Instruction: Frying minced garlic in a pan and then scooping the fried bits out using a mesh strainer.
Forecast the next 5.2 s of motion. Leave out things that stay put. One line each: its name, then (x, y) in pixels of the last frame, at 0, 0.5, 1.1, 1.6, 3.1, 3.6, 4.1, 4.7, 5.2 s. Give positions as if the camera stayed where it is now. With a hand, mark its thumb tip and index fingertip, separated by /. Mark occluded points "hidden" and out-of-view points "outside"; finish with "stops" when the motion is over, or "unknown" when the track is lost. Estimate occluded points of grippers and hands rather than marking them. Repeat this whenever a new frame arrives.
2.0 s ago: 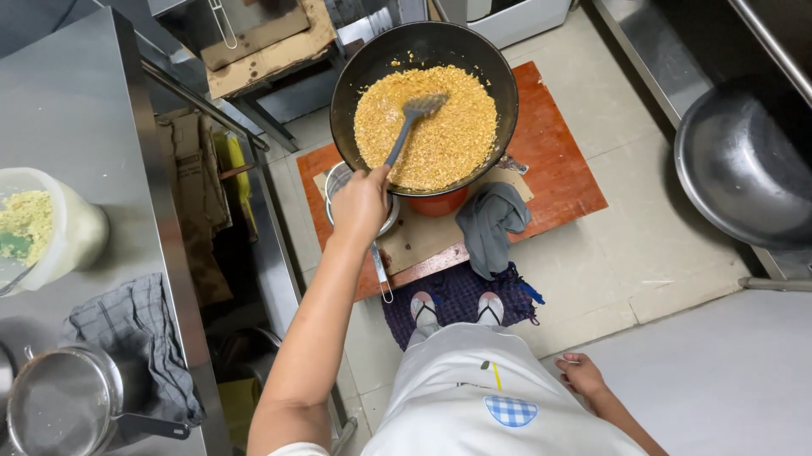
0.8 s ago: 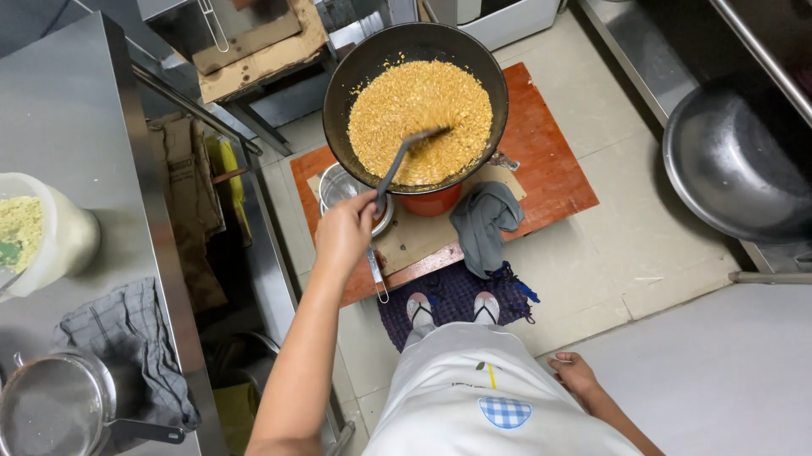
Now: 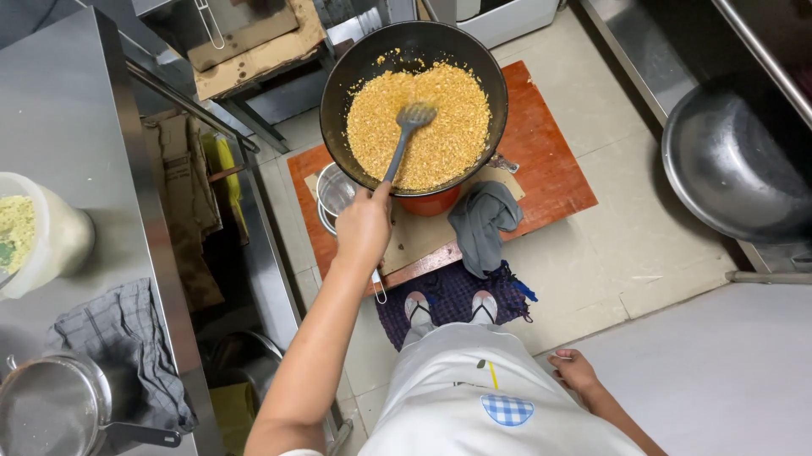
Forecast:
dark slotted spatula: (405, 137) (335, 117) (396, 169) (401, 167) (373, 130) (376, 157) (268, 250) (344, 232) (358, 226)
flat mesh skimmer with wire handle: (339, 194) (339, 194) (339, 194) (339, 194) (339, 194) (339, 194) (354, 201) (331, 190) (28, 294)
left hand: (377, 204)/(388, 182) (314, 180)/(314, 166) (360, 199)/(372, 194) (364, 222)/(370, 211) (373, 223)/(366, 206) (370, 235)/(365, 216) (287, 311)/(288, 300) (348, 252)/(350, 244) (185, 390)/(190, 376)
right hand: (547, 353)/(555, 352) (543, 349)/(551, 349) (545, 352)/(553, 352) (545, 351)/(554, 352) (549, 314)/(553, 312) (491, 306)/(496, 300) (376, 283)/(404, 266) (380, 269)/(376, 274) (230, 365)/(225, 366)

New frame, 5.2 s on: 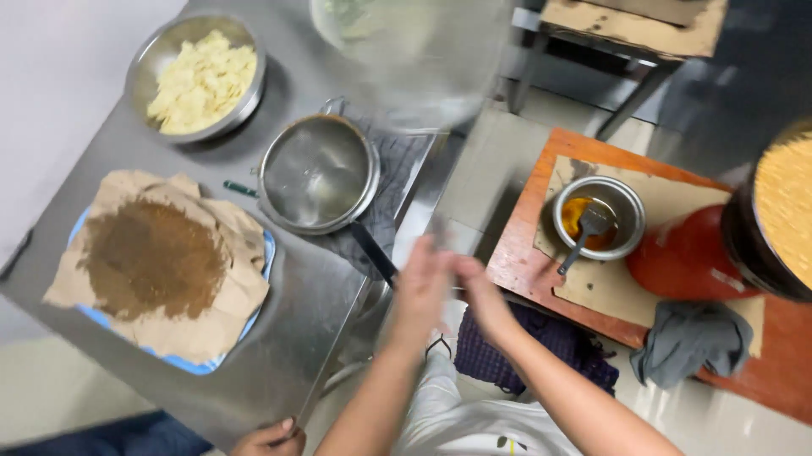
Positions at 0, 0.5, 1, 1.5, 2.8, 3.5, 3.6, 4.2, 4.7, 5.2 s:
flat mesh skimmer with wire handle: (412, 70) (259, 46) outside outside outside outside outside outside outside outside
large mesh strainer with black handle: (318, 175) (324, 148) outside outside outside outside outside outside outside outside
left hand: (448, 258)/(451, 248) (257, 233)/(257, 214) (617, 196)/(626, 172) (738, 136)/(795, 104) (763, 250)/(757, 224) (805, 276)/outside (795, 245)/outside (723, 197)/(722, 200) (755, 266)/(748, 250) (744, 237)/(743, 210)
right hand: (462, 263)/(442, 256) (385, 238)/(372, 247) outside outside outside outside outside outside outside outside

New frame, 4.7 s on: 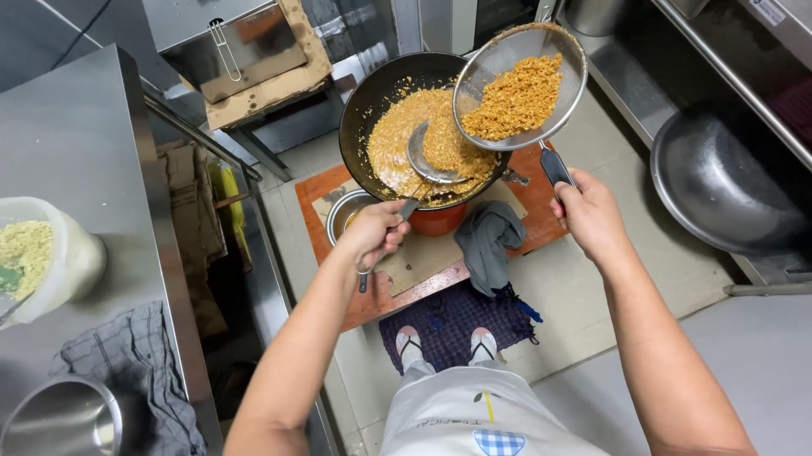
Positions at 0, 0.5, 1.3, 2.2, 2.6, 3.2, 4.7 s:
flat mesh skimmer with wire handle: (440, 157) (388, 137) (413, 95) (438, 142) (395, 130) (425, 81) (439, 142)
large mesh strainer with black handle: (520, 89) (512, 98) (444, 122) (508, 95) (514, 101) (450, 116) (513, 89)
left hand: (399, 219)/(402, 204) (358, 223)/(356, 199) (366, 236)/(369, 184) (409, 207)/(408, 193) (370, 211)/(367, 193) (381, 241)/(381, 185) (405, 203)/(406, 189)
right hand: (559, 185)/(546, 190) (546, 188)/(538, 195) (485, 194)/(476, 192) (553, 184)/(539, 178) (551, 188)/(540, 186) (487, 188)/(479, 184) (557, 180)/(545, 175)

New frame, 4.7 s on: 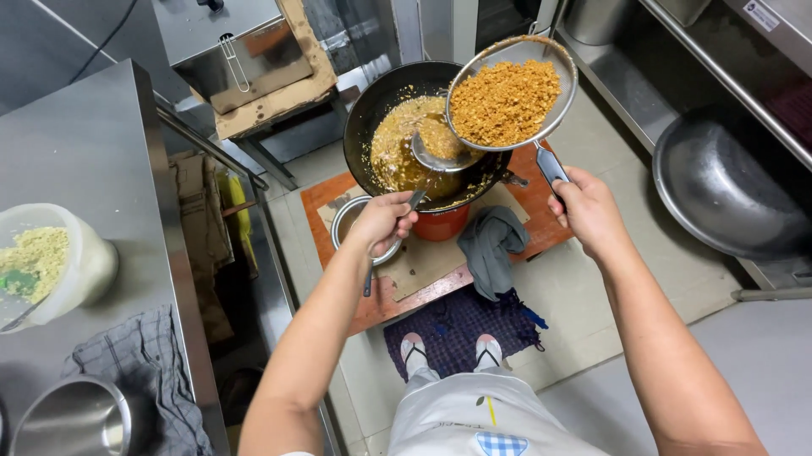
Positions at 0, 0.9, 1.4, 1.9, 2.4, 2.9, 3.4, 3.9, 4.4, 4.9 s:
flat mesh skimmer with wire handle: (441, 148) (433, 99) (442, 108) (374, 91) (411, 131) (412, 120) (446, 90) (447, 101) (380, 94) (385, 157)
large mesh strainer with black handle: (511, 96) (458, 124) (446, 137) (460, 113) (486, 86) (501, 93) (474, 122) (443, 134) (461, 107) (487, 99)
left hand: (409, 208)/(409, 195) (388, 237)/(390, 193) (392, 234)/(399, 194) (347, 196)/(349, 166) (377, 195)/(378, 181) (384, 202)/(384, 187) (400, 221)/(405, 187) (404, 227)/(409, 196) (337, 181)/(345, 149) (315, 195)/(324, 186)
right hand: (556, 183)/(544, 179) (501, 198)/(491, 190) (489, 199)/(480, 191) (508, 187)/(497, 179) (539, 171)/(527, 159) (548, 177)/(538, 165) (507, 191)/(498, 181) (489, 192)/(479, 186) (510, 185)/(499, 179) (536, 181)/(524, 172)

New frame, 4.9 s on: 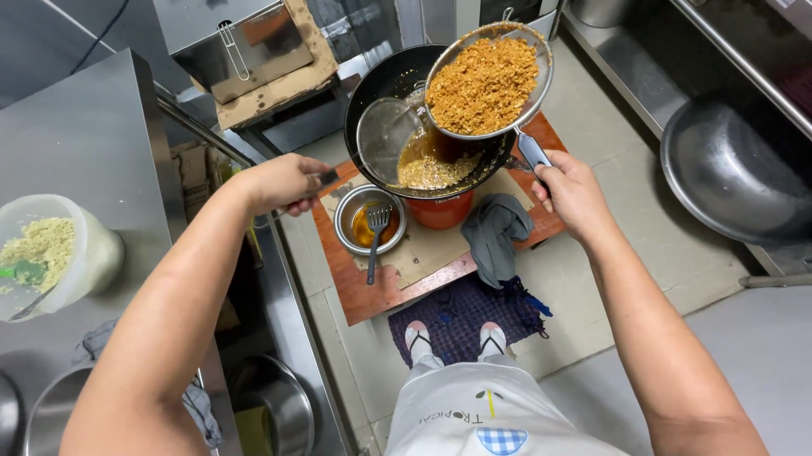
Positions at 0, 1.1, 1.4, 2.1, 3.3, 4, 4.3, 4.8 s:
flat mesh skimmer with wire handle: (386, 144) (386, 123) (385, 160) (418, 113) (437, 101) (366, 107) (386, 91) (445, 107)
large mesh strainer with black handle: (490, 82) (499, 64) (494, 65) (505, 76) (438, 128) (470, 98) (484, 44) (494, 29)
left hand: (316, 183)/(325, 175) (358, 197)/(357, 175) (332, 198)/(342, 184) (384, 175)/(381, 161) (401, 234)/(404, 201) (356, 196)/(353, 174) (365, 165)/(362, 149) (394, 174)/(403, 152)
right hand: (539, 167)/(527, 158) (548, 156)/(537, 142) (542, 158)/(530, 144) (552, 168)/(539, 157) (484, 191)/(475, 183) (524, 170)/(511, 166) (552, 130)/(538, 123) (566, 116)/(550, 117)

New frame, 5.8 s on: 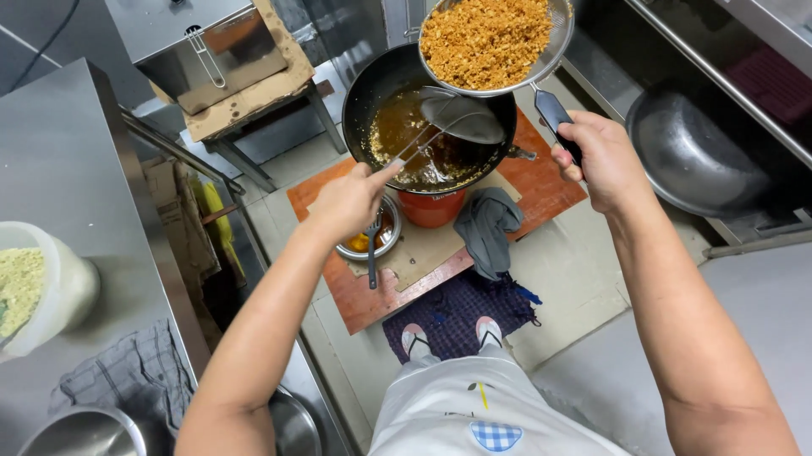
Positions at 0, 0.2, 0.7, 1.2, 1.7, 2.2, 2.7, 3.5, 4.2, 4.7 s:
flat mesh skimmer with wire handle: (454, 123) (454, 125) (433, 131) (426, 142) (429, 141) (409, 122) (419, 129) (440, 123) (455, 120) (376, 60)
large mesh strainer with black handle: (496, 44) (498, 49) (499, 39) (496, 41) (485, 46) (481, 50) (472, 48) (470, 52) (471, 44) (479, 29)
left hand: (380, 193)/(401, 167) (386, 194)/(404, 169) (349, 213)/(374, 185) (330, 222)/(361, 195) (330, 208)/(360, 188) (302, 151)/(322, 146) (319, 107)/(324, 128) (317, 101)/(370, 121) (330, 155)/(382, 140) (289, 150)/(322, 102)
right hand: (560, 126)/(548, 126) (560, 131)/(550, 134) (572, 117)/(558, 120) (578, 100)/(565, 108) (566, 110)/(544, 112) (560, 112)/(540, 118) (558, 109)/(537, 113) (558, 111)/(538, 116) (560, 102)/(538, 107) (563, 93)/(543, 96)

